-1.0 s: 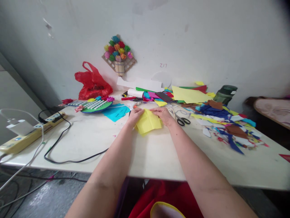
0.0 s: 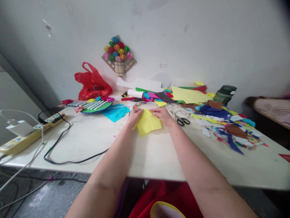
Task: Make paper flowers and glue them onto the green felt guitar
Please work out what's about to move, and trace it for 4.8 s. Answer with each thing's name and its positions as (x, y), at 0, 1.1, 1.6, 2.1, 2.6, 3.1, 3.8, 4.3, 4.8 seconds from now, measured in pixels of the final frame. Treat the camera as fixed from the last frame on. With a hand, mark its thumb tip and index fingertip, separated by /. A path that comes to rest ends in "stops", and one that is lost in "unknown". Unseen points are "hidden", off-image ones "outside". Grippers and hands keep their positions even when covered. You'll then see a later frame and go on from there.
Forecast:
right hand: (151, 114)/(149, 111) (152, 112)/(150, 115) (151, 113)/(150, 116) (149, 113)/(153, 117) (149, 113)/(153, 117) (148, 115)/(156, 117) (148, 116)/(153, 118) (146, 117)/(155, 117) (146, 119)/(154, 117)

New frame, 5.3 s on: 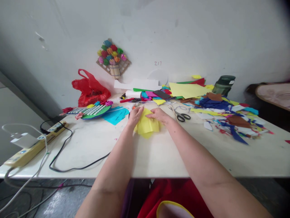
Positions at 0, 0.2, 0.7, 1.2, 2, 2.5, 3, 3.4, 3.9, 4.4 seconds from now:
right hand: (144, 118)/(151, 117) (145, 116)/(150, 116) (145, 116)/(151, 115) (147, 110)/(148, 115) (148, 111)/(149, 113) (148, 111)/(150, 113) (147, 112)/(149, 114) (147, 111)/(150, 114) (148, 109)/(151, 113) unknown

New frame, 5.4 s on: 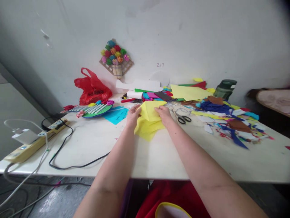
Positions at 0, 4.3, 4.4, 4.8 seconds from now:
creased yellow paper square: (151, 111) (150, 117) stops
left hand: (142, 108)/(140, 106) (146, 110)/(145, 113) stops

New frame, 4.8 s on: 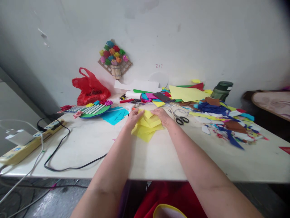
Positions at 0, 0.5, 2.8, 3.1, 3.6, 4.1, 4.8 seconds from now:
creased yellow paper square: (149, 118) (149, 119) (149, 121) (148, 120) (147, 112) (146, 114) (145, 118)
left hand: (145, 111)/(144, 114) (144, 110)/(145, 114) (148, 115)/(145, 116) (147, 113)/(143, 115) (140, 106)/(138, 110) (141, 108)/(139, 112) (143, 110)/(140, 114)

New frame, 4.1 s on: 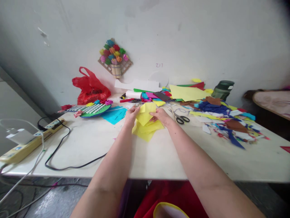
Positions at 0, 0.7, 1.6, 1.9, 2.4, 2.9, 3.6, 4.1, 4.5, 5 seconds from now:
creased yellow paper square: (146, 113) (146, 118) (146, 116) (146, 116) (147, 116) (148, 117) (147, 119) stops
left hand: (141, 107)/(140, 111) (143, 110)/(141, 113) (142, 109)/(141, 112) (143, 109)/(141, 111) (143, 111)/(142, 111) (142, 112)/(142, 110) (141, 112)/(142, 110) (143, 112)/(143, 109) (145, 113)/(144, 108) (146, 113)/(145, 111)
right hand: (149, 114)/(149, 115) (148, 112)/(152, 115) (150, 109)/(148, 111) (150, 111)/(150, 113) (150, 110)/(149, 112) (152, 112)/(149, 109) (155, 109)/(152, 111) (151, 109)/(153, 112) stops

